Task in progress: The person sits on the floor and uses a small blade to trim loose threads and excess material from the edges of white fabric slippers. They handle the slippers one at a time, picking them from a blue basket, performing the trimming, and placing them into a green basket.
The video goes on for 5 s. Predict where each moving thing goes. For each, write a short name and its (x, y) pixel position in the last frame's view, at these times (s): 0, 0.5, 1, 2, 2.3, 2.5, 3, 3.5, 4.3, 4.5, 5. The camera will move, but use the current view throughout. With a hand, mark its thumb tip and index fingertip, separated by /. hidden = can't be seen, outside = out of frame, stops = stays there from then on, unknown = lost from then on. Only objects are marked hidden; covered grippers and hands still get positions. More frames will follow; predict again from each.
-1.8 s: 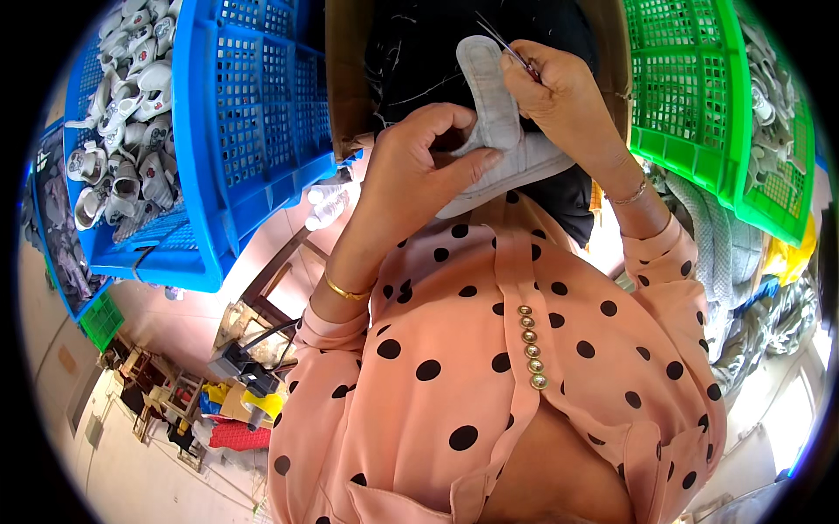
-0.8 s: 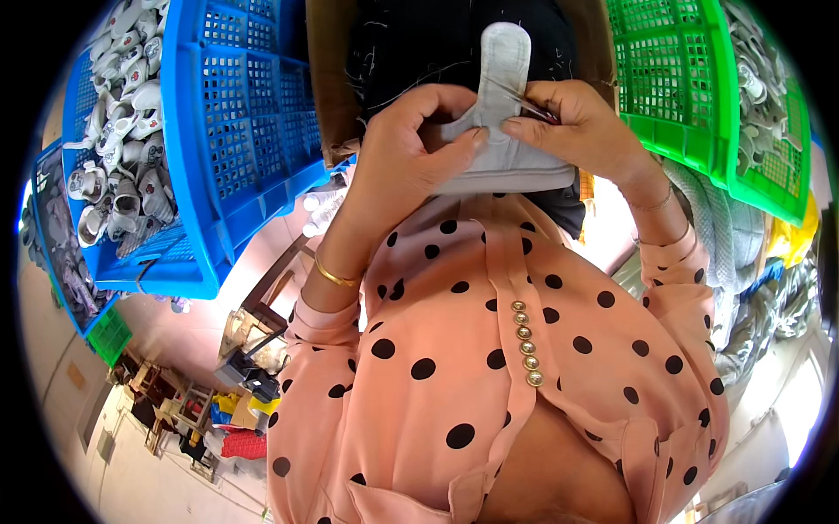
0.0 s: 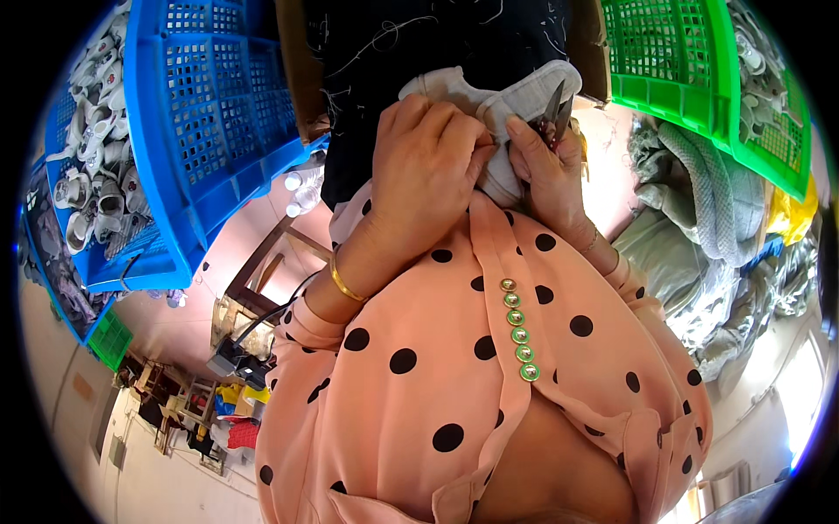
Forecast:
small white fabric shoe with strap and cartoon print: (490, 131) (486, 128) (494, 126) (481, 121) (480, 119) (478, 123) (475, 133) (478, 42) (472, 103) (480, 102) (518, 120)
small metal thread snips: (551, 119) (557, 109) (556, 124) (537, 125) (542, 132) (549, 126) (606, 124) (616, 62) (575, 110) (568, 105) (560, 113)
left hand: (482, 148)/(479, 139) (468, 148)/(460, 119) (489, 130)/(484, 121) (400, 68)/(406, 79) (367, 66)/(370, 33) (437, 113)/(446, 54) (412, 166)/(427, 151) (407, 117)/(421, 86) (498, 164)/(493, 123) (488, 201)/(487, 147) (498, 134)/(509, 112)
right hand: (512, 121)/(518, 145) (520, 114)/(517, 129) (548, 136)/(563, 133) (533, 135)/(544, 135) (507, 139)/(513, 112) (508, 139)/(509, 104) (576, 116)/(576, 100) (556, 67)/(554, 35) (538, 104)/(535, 62) (543, 104)/(543, 72) (538, 117)/(533, 89)

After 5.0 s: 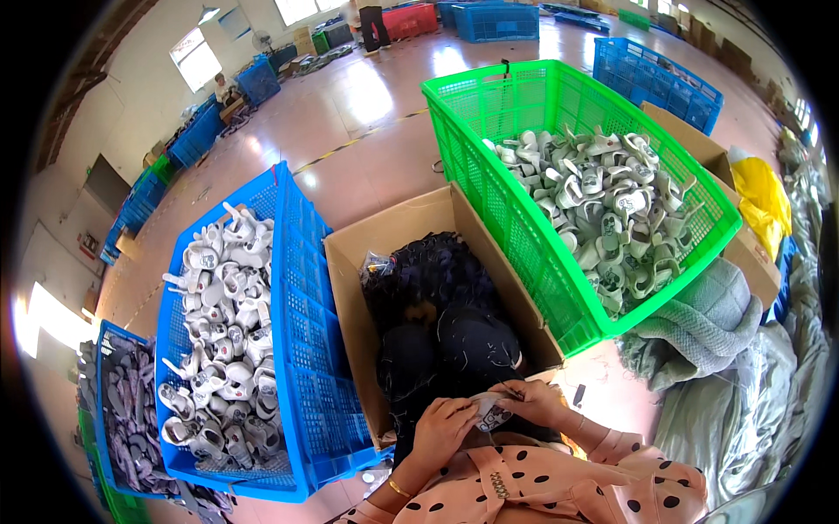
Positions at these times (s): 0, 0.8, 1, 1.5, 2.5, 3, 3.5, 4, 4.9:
small white fabric shoe with strap and cartoon print: (486, 410) (473, 416) (469, 418) (470, 413) (455, 418) (461, 414) (468, 410) (460, 411) (460, 407)
small metal thread snips: (513, 394) (513, 390) (512, 391) (509, 389) (471, 406) (470, 396) (469, 394) (470, 393) (472, 400)
left hand: (475, 422)/(475, 409) (415, 380)/(421, 389) (400, 386)/(394, 377) (452, 432)/(451, 416) (431, 406)/(430, 408) (456, 421)/(446, 414) (458, 417)/(452, 412) (447, 413)/(445, 410) (433, 406)/(434, 410)
right hand: (500, 403)/(494, 389) (499, 400)/(491, 387) (495, 401)/(485, 388) (498, 398)/(496, 375) (461, 416)/(470, 402) (464, 405)/(470, 395) (467, 403)/(467, 392) (467, 401)/(472, 391) (468, 410)/(489, 400)

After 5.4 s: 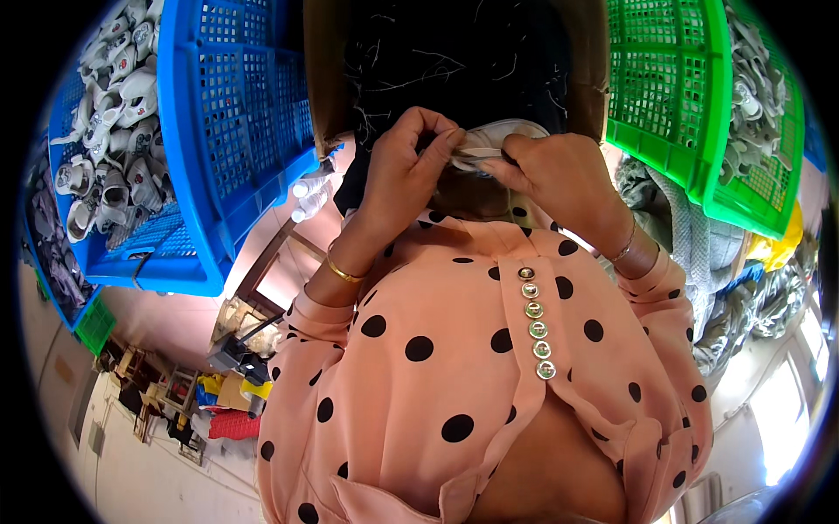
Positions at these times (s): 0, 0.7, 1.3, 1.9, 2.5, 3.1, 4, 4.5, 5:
small white fabric shoe with strap and cartoon print: (485, 149) (479, 161) (480, 154) (470, 182) (459, 178) (459, 177) (458, 175) (465, 172) (467, 172)
small metal thread snips: (490, 153) (508, 171) (495, 167) (515, 154) (489, 163) (495, 157) (484, 154) (496, 124) (511, 111)
left hand: (454, 132)/(452, 137) (362, 64)/(345, 34) (447, 166)/(455, 150) (458, 176)/(466, 169) (439, 166)/(448, 163) (438, 165)/(447, 161) stops
right hand: (487, 166)/(527, 168) (492, 194)/(516, 171) (500, 174)/(493, 149) (487, 169)/(490, 167) (478, 178)/(517, 155) (483, 175)/(525, 159) (479, 172)/(515, 156) (480, 152)/(504, 140) (494, 125)/(529, 112)

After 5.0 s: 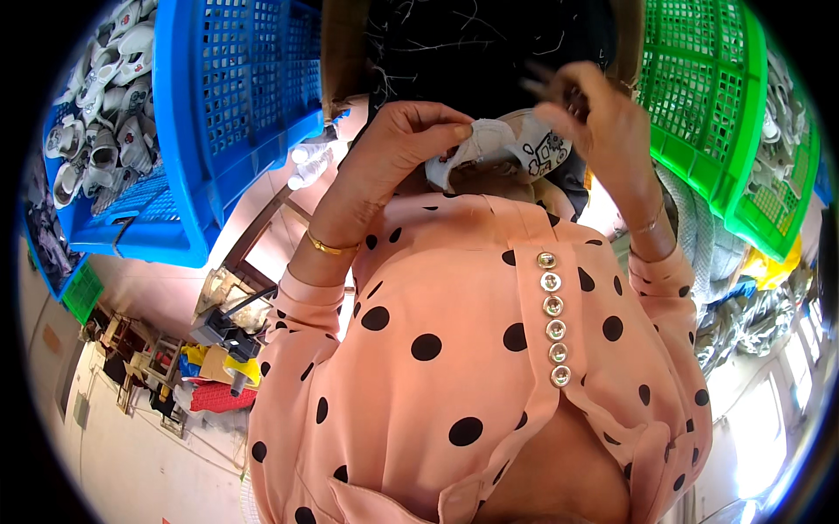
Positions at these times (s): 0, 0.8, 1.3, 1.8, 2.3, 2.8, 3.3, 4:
small metal thread snips: (552, 89) (519, 124) (544, 119) (534, 135) (532, 134) (532, 138) (531, 137) (525, 131)
left hand: (466, 133)/(474, 127) (462, 126)/(473, 125) (483, 124)/(491, 121) (481, 122)/(487, 125) (477, 123)/(483, 127) stops
right hand: (533, 102)/(570, 94) (512, 138)/(550, 126) (533, 135)/(553, 124) (517, 151)/(549, 137) (511, 150)/(551, 143) (510, 154)/(552, 155) (510, 152)/(555, 156) (511, 143)/(524, 131)

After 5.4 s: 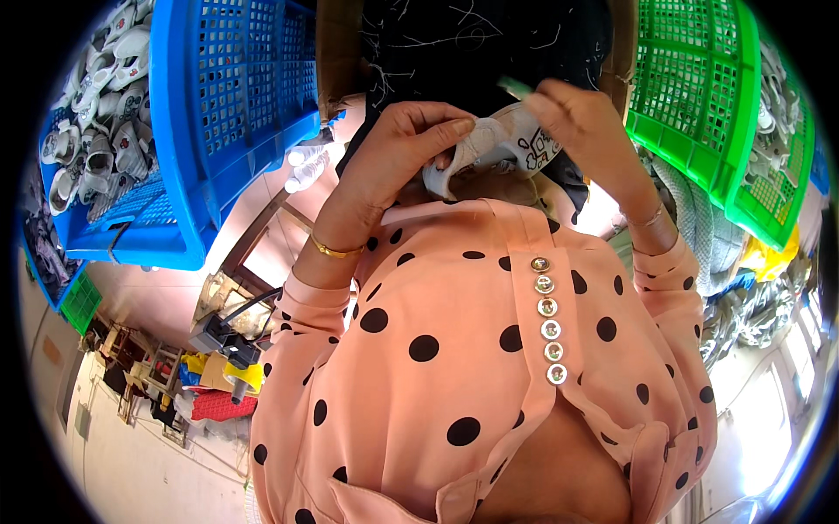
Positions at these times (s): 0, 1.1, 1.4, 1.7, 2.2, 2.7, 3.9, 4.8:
small metal thread snips: (522, 92) (493, 101) (510, 120) (500, 123) (486, 122) (496, 120) (494, 118) (496, 125)
left hand: (466, 126)/(476, 123) (456, 136)/(462, 134) stops
right hand: (516, 115)/(538, 113) (488, 119)/(504, 110) (495, 147)/(536, 108) (496, 143)/(539, 118) (482, 141)/(525, 116) (489, 142)/(533, 124) (496, 135)/(531, 115) (498, 141)/(532, 119)

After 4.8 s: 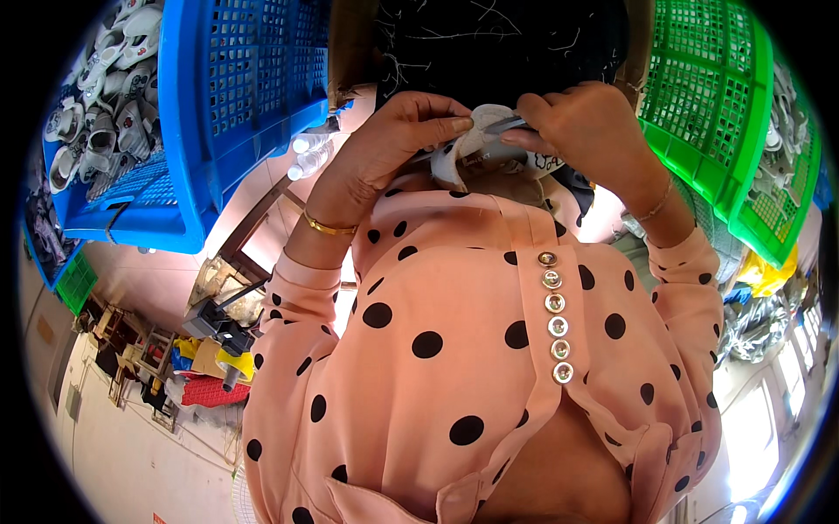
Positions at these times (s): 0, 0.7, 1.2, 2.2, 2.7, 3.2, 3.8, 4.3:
small white fabric shoe with strap and cartoon print: (492, 145) (506, 142) (506, 136) outside outside outside outside hidden
small metal thread snips: (509, 123) (515, 95) (531, 79) outside outside outside outside hidden
left hand: (469, 123)/(476, 124) (475, 136)/(471, 108) (404, 64)/(396, 57) outside outside outside unknown
right hand: (510, 139)/(546, 119) (496, 111)/(514, 109) (511, 93)/(529, 100) outside outside outside outside outside

